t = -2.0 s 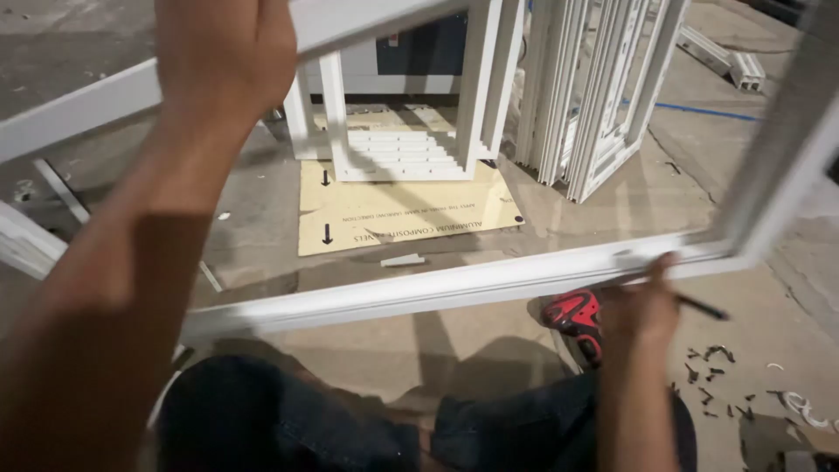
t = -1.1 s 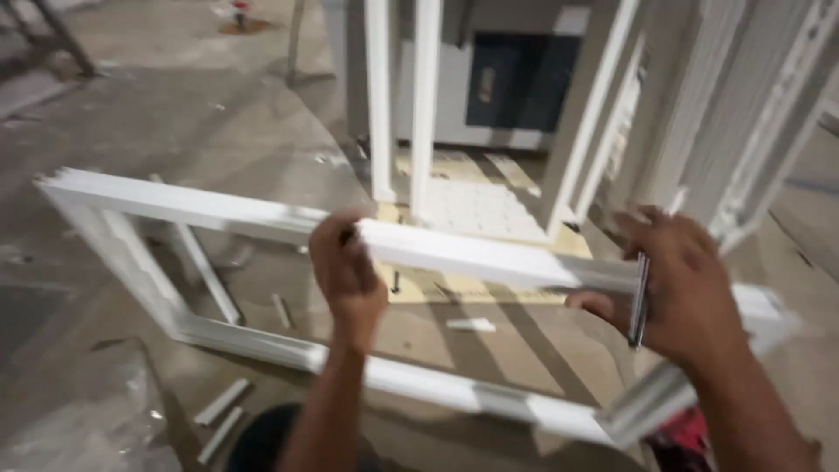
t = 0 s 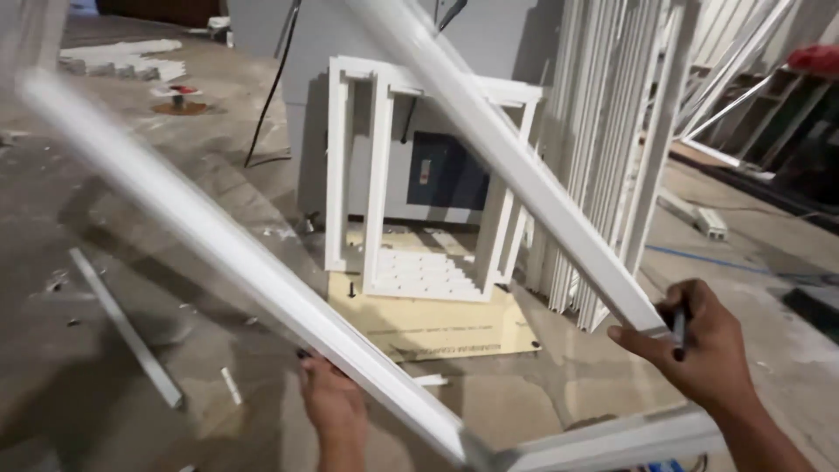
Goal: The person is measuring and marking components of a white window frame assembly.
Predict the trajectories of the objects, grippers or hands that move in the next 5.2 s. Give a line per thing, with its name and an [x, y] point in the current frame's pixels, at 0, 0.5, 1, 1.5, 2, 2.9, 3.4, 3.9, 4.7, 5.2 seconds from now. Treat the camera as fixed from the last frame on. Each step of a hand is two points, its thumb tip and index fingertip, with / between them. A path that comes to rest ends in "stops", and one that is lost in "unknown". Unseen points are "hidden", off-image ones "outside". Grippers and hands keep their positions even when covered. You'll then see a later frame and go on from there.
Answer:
white window frame: [380, 223] [503, 257] [482, 313] [478, 335] [482, 340] [532, 277] [503, 170] [519, 204] [457, 326] [460, 335]
black marker pen: [679, 330] [741, 452] outside outside outside [738, 441] hidden hidden [614, 411] [616, 412]
black marker cap: [304, 354] [332, 231] [344, 333] [355, 347] [359, 350] [356, 215] [334, 306] [320, 368] [308, 307] [295, 315]
left hand: [311, 359]/[321, 349] [334, 247]/[342, 253] [347, 338]/[347, 347] [357, 353]/[357, 360] [359, 356]/[361, 364] [363, 228]/[370, 244] unknown
right hand: [616, 334]/[667, 312] [654, 414]/[671, 429] outside outside outside [697, 388]/[692, 426] [588, 349]/[572, 357] [607, 310]/[591, 311] [596, 370]/[582, 371] [603, 382]/[588, 376]

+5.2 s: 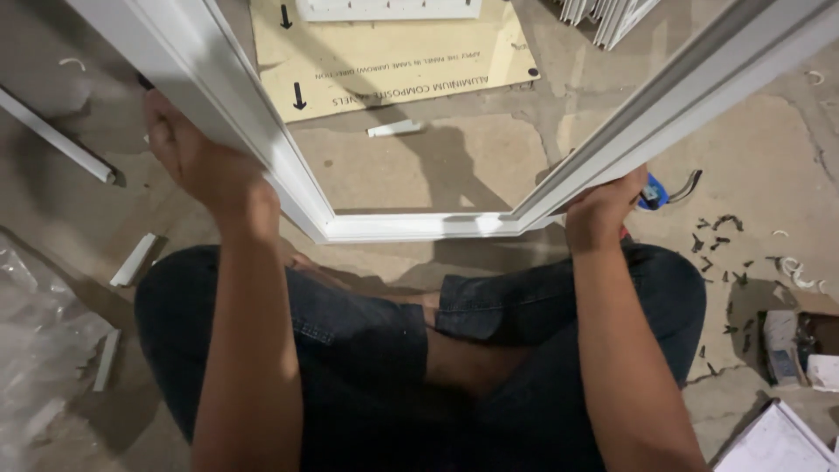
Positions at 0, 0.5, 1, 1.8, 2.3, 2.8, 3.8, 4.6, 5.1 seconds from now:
white window frame: [433, 98] [431, 87] [429, 88] [451, 85] stops
black marker pen: [638, 184] [640, 185] [641, 186] [611, 321] [554, 318] [501, 318] [424, 178] hidden hidden
black marker cap: [145, 83] [157, 77] [148, 80] [438, 284] [477, 322] [463, 324] hidden hidden hidden
blue tape measure: [652, 194] [652, 194] [652, 194] [652, 194] [652, 194] [652, 194] [640, 217] hidden hidden
left hand: [165, 97]/[185, 78] [157, 93]/[190, 77] [155, 96]/[198, 101] [437, 290]/[447, 271] [475, 329]/[480, 309] [474, 333]/[473, 322] [427, 202]/[417, 158] unknown
right hand: [634, 146]/[615, 140] [627, 139]/[610, 133] [620, 139]/[615, 128] [620, 291]/[561, 280] [518, 297]/[506, 312] [539, 278]/[518, 308] [611, 215]/[630, 211] unknown

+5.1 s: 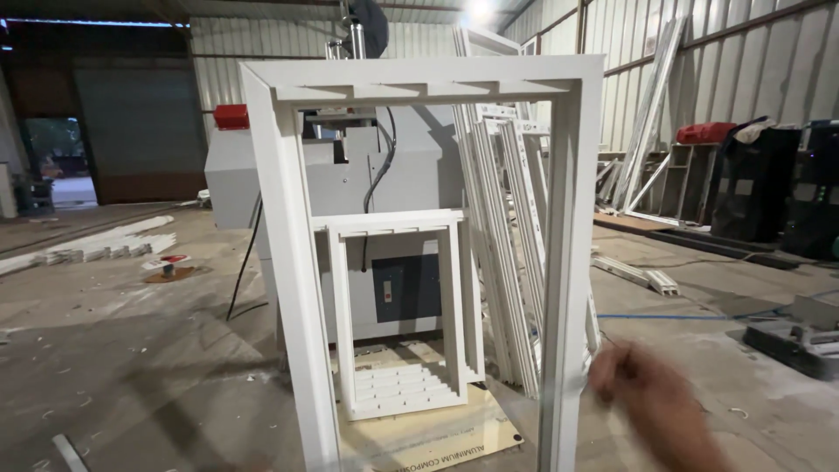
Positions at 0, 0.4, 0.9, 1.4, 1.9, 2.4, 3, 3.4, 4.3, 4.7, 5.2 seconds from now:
white window frame: [430, 282] [430, 282] [437, 279] [447, 270] [449, 270] [451, 271] [446, 271] [447, 271] [443, 274] stops
blue tape measure: hidden [211, 130] [222, 91] [210, 87] stops
right hand: [600, 387]/[600, 382] [612, 83]/[611, 85] [598, 71]/[606, 60] [581, 70]/[585, 62] [583, 72]/[580, 69] [592, 70]/[580, 70] stops

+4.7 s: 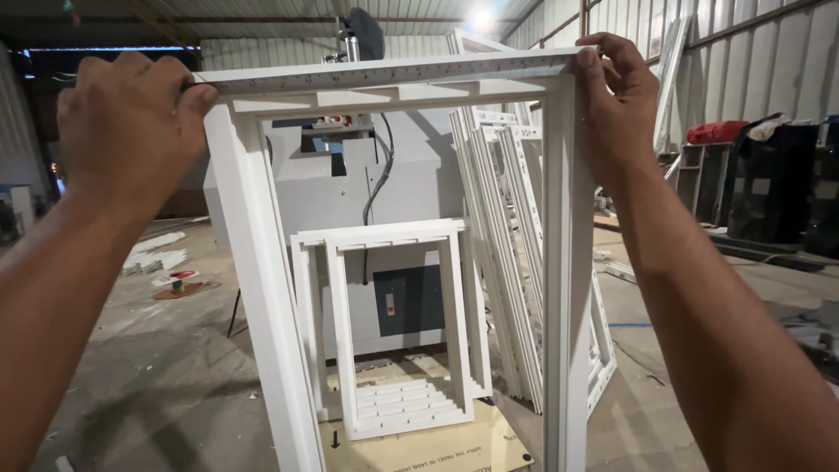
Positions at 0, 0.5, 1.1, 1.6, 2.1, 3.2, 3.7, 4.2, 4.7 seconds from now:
white window frame: [417, 275] [415, 277] [415, 273] [415, 274] [423, 273] [419, 305] [421, 363] [409, 432] outside
blue tape measure: [186, 85] [186, 82] [186, 82] [185, 82] [187, 81] hidden outside outside outside
left hand: [203, 97]/[180, 97] [204, 93]/[178, 97] [197, 99]/[175, 99] [189, 104]/[174, 98] [195, 95]/[180, 94] [226, 169]/[208, 162] [341, 465]/outside outside outside
right hand: [583, 53]/[576, 49] [587, 54]/[579, 48] [588, 51]/[581, 45] [590, 49]/[583, 43] [592, 50]/[583, 49] [528, 240]/[548, 225] [503, 378]/[510, 391] [473, 348]/[481, 348] [515, 460]/[526, 433]

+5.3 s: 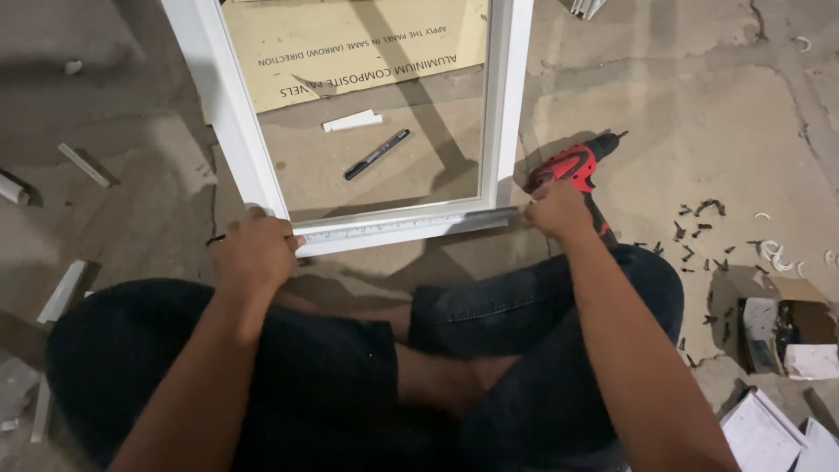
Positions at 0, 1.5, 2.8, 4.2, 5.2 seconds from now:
white window frame: [374, 111] [374, 111] [374, 111] [396, 111] [402, 142]
black marker pen: [378, 153] [378, 153] [378, 153] [367, 133] [482, 179]
blue tape measure: [273, 241] [275, 243] [266, 248] [257, 239] [264, 264]
left hand: [301, 240]/[290, 238] [301, 250]/[263, 242] [299, 256]/[261, 250] [291, 249]/[263, 235] [302, 248]/[267, 235]
right hand: [522, 212]/[535, 207] [516, 211]/[530, 201] [507, 212]/[522, 200] [382, 147]/[374, 142] [441, 147]/[447, 95]

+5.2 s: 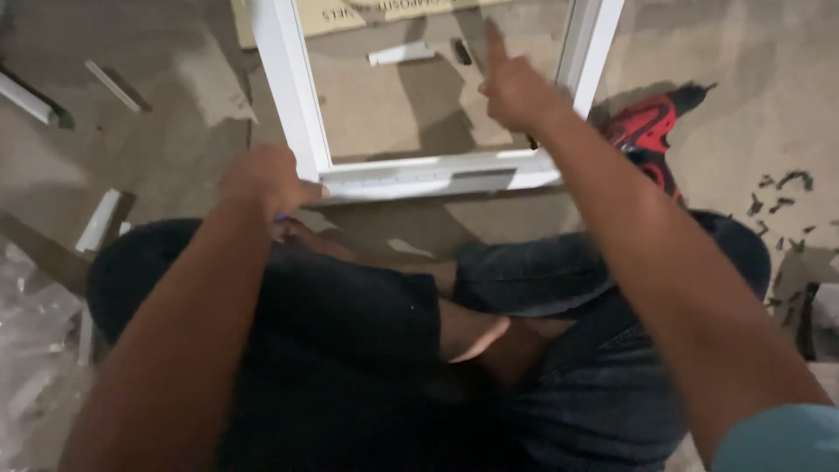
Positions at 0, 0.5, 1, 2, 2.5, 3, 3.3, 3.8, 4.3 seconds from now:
white window frame: [439, 85] [441, 147] [439, 105] outside outside outside outside [476, 178] [467, 191]
black marker pen: [527, 131] [618, 218] [651, 171] [659, 119] [795, 102] [758, 210] [722, 249] [735, 371] [717, 358]
blue tape measure: [283, 210] [284, 209] [282, 210] [320, 179] [340, 162] [330, 235] [323, 280] [271, 299] [259, 311]
right hand: [483, 92]/[495, 28] [563, 197]/[572, 183] [627, 139]/[624, 145] [618, 80]/[621, 100] [738, 48]/[707, 84] [710, 119]/[705, 124] [688, 180]/[692, 190] [697, 303]/[737, 304] [688, 292]/[718, 291]

